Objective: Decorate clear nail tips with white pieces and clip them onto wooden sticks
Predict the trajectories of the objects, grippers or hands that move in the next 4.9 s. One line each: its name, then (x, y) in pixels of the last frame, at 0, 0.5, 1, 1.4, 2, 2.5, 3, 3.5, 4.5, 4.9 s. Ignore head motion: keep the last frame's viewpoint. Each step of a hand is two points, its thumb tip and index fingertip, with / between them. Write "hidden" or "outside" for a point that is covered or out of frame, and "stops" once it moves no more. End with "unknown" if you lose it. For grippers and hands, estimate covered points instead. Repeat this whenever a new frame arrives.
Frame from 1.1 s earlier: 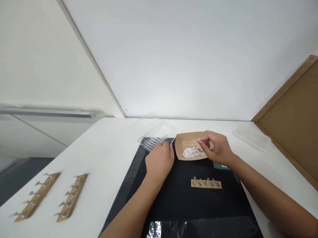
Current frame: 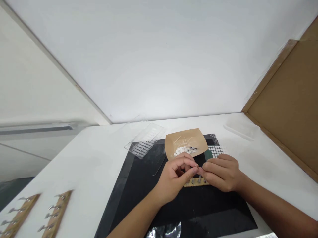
black nail file: (160, 163) (160, 163) (160, 163) (160, 163) (160, 163) (160, 163) (161, 158) (161, 155) (189, 149) (191, 150)
clear nail tip: (198, 168) (200, 169) (198, 168) (198, 168) (194, 161) (199, 151) (200, 149) (198, 151) (196, 150) (193, 153)
left hand: (198, 168)/(198, 170) (201, 171)/(199, 177) (199, 169)/(197, 176) (198, 169)/(196, 175) (195, 163)/(196, 168) (156, 148)/(155, 158) (162, 158)/(157, 167) (159, 162)/(157, 162) (186, 157)/(188, 149) (187, 160)/(190, 152)
right hand: (201, 170)/(212, 180) (198, 172)/(203, 168) (197, 172)/(199, 167) (196, 172)/(199, 167) (202, 163)/(196, 161) (202, 152)/(202, 156) (202, 148)/(204, 152) (202, 150)/(202, 154) (199, 150)/(200, 155) (196, 151)/(200, 159)

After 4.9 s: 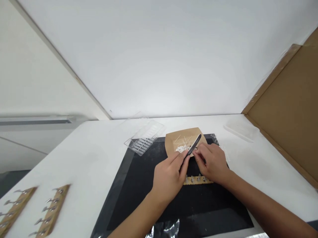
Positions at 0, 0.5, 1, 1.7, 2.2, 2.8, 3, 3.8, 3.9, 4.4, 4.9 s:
black nail file: (192, 149) (192, 149) (192, 147) (184, 143) (159, 145) (160, 153) stops
clear nail tip: (193, 151) (191, 152) (192, 150) (193, 148) (194, 151) (193, 158) (193, 161) (197, 165) stops
left hand: (188, 158)/(191, 151) (187, 158)/(192, 151) (187, 157)/(191, 150) (181, 152)/(182, 145) (159, 147)/(157, 148) (193, 159)/(194, 159) (194, 159)/(194, 162) (198, 164)/(198, 169) (198, 164)/(198, 169) (198, 164)/(196, 170) (194, 164)/(194, 171)
right hand: (196, 149)/(200, 157) (194, 149)/(199, 157) (195, 148)/(199, 157) (195, 147)/(199, 153) (197, 150)/(203, 157) (196, 160)/(201, 168) (196, 163)/(200, 170) (195, 163)/(201, 165) (195, 163)/(199, 161) (195, 163)/(202, 165) (196, 169)/(199, 163)

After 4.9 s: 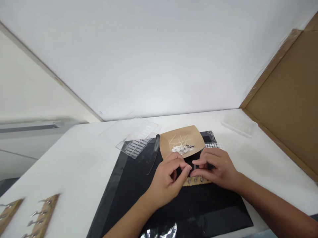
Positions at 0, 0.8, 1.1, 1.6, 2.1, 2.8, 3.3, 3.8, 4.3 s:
clear nail tip: (192, 167) (196, 175) (196, 175) (197, 176) (208, 176) (209, 174) (210, 175) (209, 175) hidden
left hand: (189, 167)/(189, 173) (192, 176)/(195, 177) (192, 176)/(196, 177) (193, 176)/(196, 178) (203, 184)/(211, 177) (211, 185)/(211, 179) (212, 186)/(212, 181) (209, 187)/(211, 179) (192, 168)/(198, 164)
right hand: (192, 172)/(195, 165) (206, 187)/(210, 177) (205, 184)/(210, 176) (205, 185)/(209, 175) (205, 181)/(210, 176) (208, 178)/(212, 178) (208, 178)/(212, 177) (208, 177)/(210, 176) (206, 193)/(207, 177)

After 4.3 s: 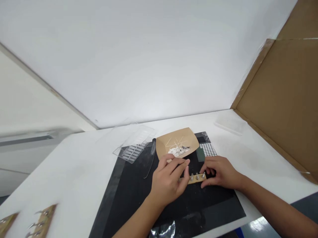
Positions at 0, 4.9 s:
wooden stick with metal nail holders: (43, 224) (52, 229)
left hand: (186, 167)/(192, 162) outside

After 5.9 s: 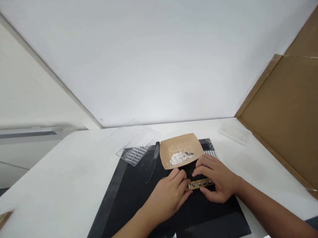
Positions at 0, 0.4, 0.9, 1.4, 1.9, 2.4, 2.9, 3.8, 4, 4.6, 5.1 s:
left hand: (191, 189)/(189, 185) (188, 187)/(189, 183) stops
right hand: (203, 188)/(195, 178) (202, 189)/(196, 180) (198, 185)/(197, 185) (196, 184)/(200, 187) (200, 186)/(201, 179) (212, 185)/(210, 180) (211, 189)/(210, 184) (211, 187)/(209, 179) (212, 186)/(211, 181) (212, 183)/(215, 180) (212, 182)/(216, 180)

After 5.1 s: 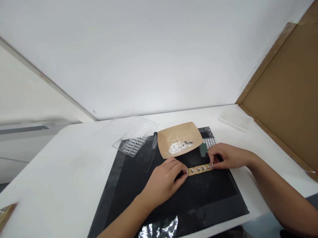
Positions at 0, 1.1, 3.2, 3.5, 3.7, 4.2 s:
wooden stick with metal nail holders: (5, 216) (5, 216) (5, 216) (35, 209) (51, 206) (103, 195)
right hand: (211, 169)/(214, 167) (206, 175)/(202, 165) (203, 178)/(200, 164) (203, 178)/(200, 162) (204, 179)/(199, 163) (207, 166)/(205, 158)

